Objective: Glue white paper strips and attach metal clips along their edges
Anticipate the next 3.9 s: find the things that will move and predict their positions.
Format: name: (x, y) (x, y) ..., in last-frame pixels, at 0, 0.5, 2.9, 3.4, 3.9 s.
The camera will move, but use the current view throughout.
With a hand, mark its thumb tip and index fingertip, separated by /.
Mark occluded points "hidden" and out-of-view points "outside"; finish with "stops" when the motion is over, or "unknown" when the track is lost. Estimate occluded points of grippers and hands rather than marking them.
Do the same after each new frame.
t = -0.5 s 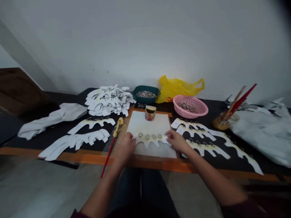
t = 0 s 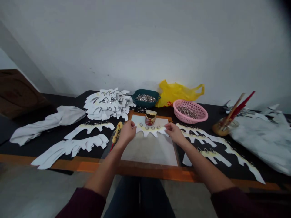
white paper strip: hidden hidden (113, 147) (130, 155) (145, 154)
left hand: (134, 127)/(134, 127) (114, 143)/(114, 140) unknown
right hand: (166, 131)/(165, 128) (157, 139)/(157, 140) (117, 149)/(119, 143) (144, 151)/(144, 150) (169, 151)/(168, 148)

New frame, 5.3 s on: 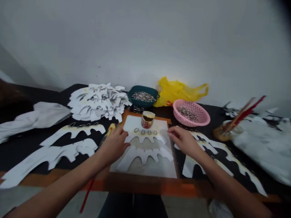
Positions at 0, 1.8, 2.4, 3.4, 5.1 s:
stack of white paper strips: (52, 155) (52, 155) (52, 155) (52, 155) (144, 216)
red-handled glue brush: (92, 180) (169, 125) (174, 119) (169, 122) (168, 119)
left hand: (127, 144)/(125, 138) (145, 115)/(147, 115) (144, 116)/(145, 116) (106, 138)/(110, 131) unknown
right hand: (169, 134)/(167, 135) (166, 124)/(162, 125) (172, 114)/(169, 118) (164, 117)/(162, 120) (166, 208)/(161, 191)

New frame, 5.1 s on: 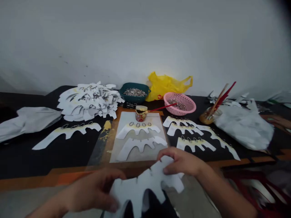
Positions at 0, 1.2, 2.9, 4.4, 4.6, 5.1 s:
white paper strip with metal clips: (139, 128) (139, 128) (57, 153) stops
stack of white paper strips: (145, 183) (149, 160) stops
red-handled glue brush: (159, 109) (159, 109) (159, 109) (161, 105) (169, 107) (176, 114)
right hand: (162, 175)/(157, 166) (168, 151)/(167, 145) (103, 142)/(106, 143) (157, 101)/(155, 106) (171, 101)/(169, 107) (178, 111)/(179, 115)

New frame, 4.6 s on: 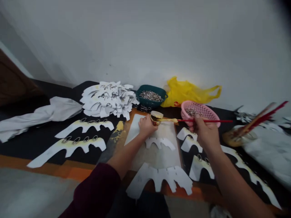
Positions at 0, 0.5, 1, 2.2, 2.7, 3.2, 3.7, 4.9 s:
white paper strip: (158, 141) (158, 141) (158, 141) (151, 141) stops
red-handled glue brush: (193, 121) (199, 129) (197, 133) (171, 140) (190, 143) (205, 151) (205, 151) (197, 152)
left hand: (159, 124)/(152, 118) (155, 130)/(148, 120) (144, 157)/(141, 150) (142, 155)/(139, 147) (150, 158)/(148, 146) stops
right hand: (197, 115)/(193, 120) (202, 127)/(202, 131) (198, 133)/(201, 133) (175, 138)/(173, 141) (191, 143)/(190, 143) (203, 152)/(201, 151) (203, 154)/(201, 153) (196, 154)/(193, 154)

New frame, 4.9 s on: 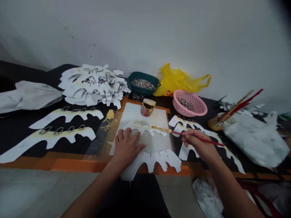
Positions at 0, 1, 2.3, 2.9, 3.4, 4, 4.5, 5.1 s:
red-handled glue brush: (186, 135) (175, 133) (163, 131) (160, 133) (162, 131) (166, 130) (170, 132) (177, 134)
right hand: (185, 137)/(182, 137) (175, 135)/(173, 135) (159, 130)/(157, 131) (157, 130)/(156, 134) (159, 131)/(158, 133) (162, 130)/(161, 132) (165, 132)/(164, 133) (172, 133)/(171, 135)

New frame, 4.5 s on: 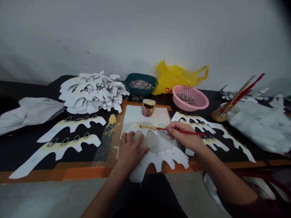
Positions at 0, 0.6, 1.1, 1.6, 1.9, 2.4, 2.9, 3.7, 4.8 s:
white paper strip: (145, 130) (146, 129) (145, 129) (145, 128) (145, 128) (145, 128) (145, 129) (145, 128) (140, 125)
red-handled glue brush: (173, 130) (180, 131) (181, 135) (188, 136) (195, 133) (197, 135) (192, 117) (168, 103) (166, 102)
left hand: (146, 147)/(143, 135) (146, 147)/(143, 135) (146, 146)/(143, 135) (146, 146)/(143, 136) (146, 146)/(143, 136) (146, 146)/(143, 135) (146, 146)/(142, 135) (128, 134)/(127, 131) (136, 141)/(134, 141)
right hand: (168, 130)/(167, 132) (175, 131)/(174, 132) (180, 134)/(180, 135) (188, 136)/(186, 136) (193, 134)/(190, 134) (195, 136)/(193, 135) (195, 117)/(192, 117) (161, 107)/(162, 106) (167, 140)/(166, 136)

